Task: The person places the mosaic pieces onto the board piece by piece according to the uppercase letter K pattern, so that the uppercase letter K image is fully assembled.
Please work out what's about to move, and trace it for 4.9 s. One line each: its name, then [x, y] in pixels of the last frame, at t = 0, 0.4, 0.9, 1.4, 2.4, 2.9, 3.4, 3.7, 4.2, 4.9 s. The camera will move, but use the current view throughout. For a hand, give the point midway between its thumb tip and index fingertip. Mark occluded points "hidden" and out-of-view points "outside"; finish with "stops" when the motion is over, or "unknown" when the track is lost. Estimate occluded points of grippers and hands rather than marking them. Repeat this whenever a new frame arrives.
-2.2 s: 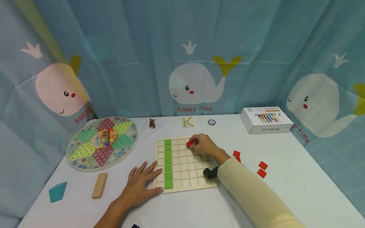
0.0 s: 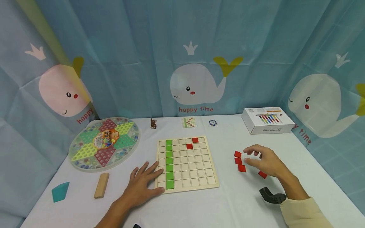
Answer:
red square mosaic tile: [242, 168] [242, 168] [243, 168] [247, 158] [217, 144] [197, 143] [188, 147] [187, 150] [184, 153] [183, 153]
right hand: [242, 158] [241, 169] [243, 170] [246, 161] [216, 145] [195, 145] [185, 149] [183, 152] [181, 154] [185, 147]

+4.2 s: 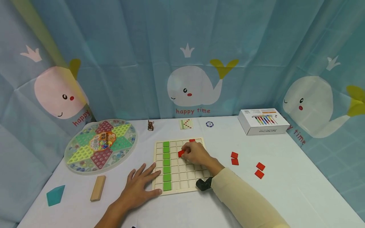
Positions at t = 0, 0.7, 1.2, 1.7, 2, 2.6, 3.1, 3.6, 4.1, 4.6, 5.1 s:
red square mosaic tile: [235, 161] [235, 161] [235, 161] [235, 161] [235, 161] [235, 161] [235, 163] [237, 158] [232, 151] [217, 148] [198, 148]
right hand: [179, 155] [182, 148] [202, 143] [222, 150] [231, 155] [233, 163] [234, 165] [235, 160] [230, 154] [214, 150] [194, 151]

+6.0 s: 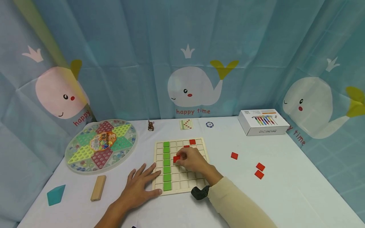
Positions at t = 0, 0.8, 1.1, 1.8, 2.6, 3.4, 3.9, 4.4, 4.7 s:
red square mosaic tile: [234, 156] [234, 156] [234, 156] [234, 156] [234, 155] [235, 148] [228, 144] [210, 148] [200, 151]
right hand: [173, 161] [171, 161] [180, 153] [220, 143] [233, 154] [234, 150] [227, 146] [208, 149] [197, 153]

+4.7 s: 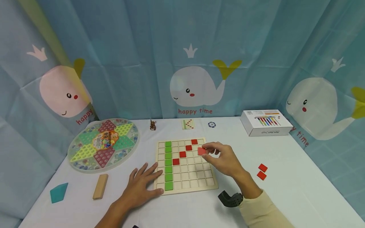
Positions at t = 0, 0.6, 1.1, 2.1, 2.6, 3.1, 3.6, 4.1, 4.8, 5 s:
red square mosaic tile: [202, 151] [187, 161] [185, 167] stops
red square mosaic tile: [263, 168] [263, 168] [263, 168] [263, 168] [263, 168] [263, 168] [263, 168] [264, 163] [259, 156] [252, 156]
right hand: [199, 153] [184, 163] [181, 169] [214, 152] [247, 151] [260, 157] [262, 168] [263, 167] [258, 158] [251, 159]

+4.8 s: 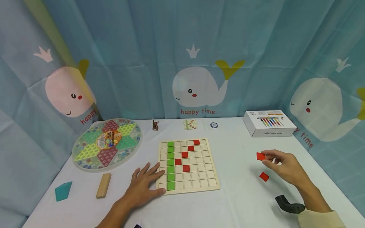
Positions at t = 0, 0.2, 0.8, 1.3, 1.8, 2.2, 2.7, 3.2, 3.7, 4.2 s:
red square mosaic tile: [261, 156] [254, 157] [234, 160] [215, 164] [199, 170] [196, 174] stops
right hand: [261, 159] [253, 160] [233, 163] [212, 166] [197, 173] [193, 177] [194, 175] [216, 164] [243, 161] [255, 167]

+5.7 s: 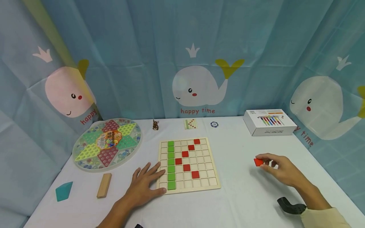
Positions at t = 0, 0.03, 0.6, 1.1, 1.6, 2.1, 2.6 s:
red square mosaic tile: [259, 162] [258, 162] [239, 164] [220, 169] [207, 175] [206, 181] [204, 182]
right hand: [256, 164] [255, 164] [237, 166] [216, 171] [204, 177] [203, 184] [202, 185]

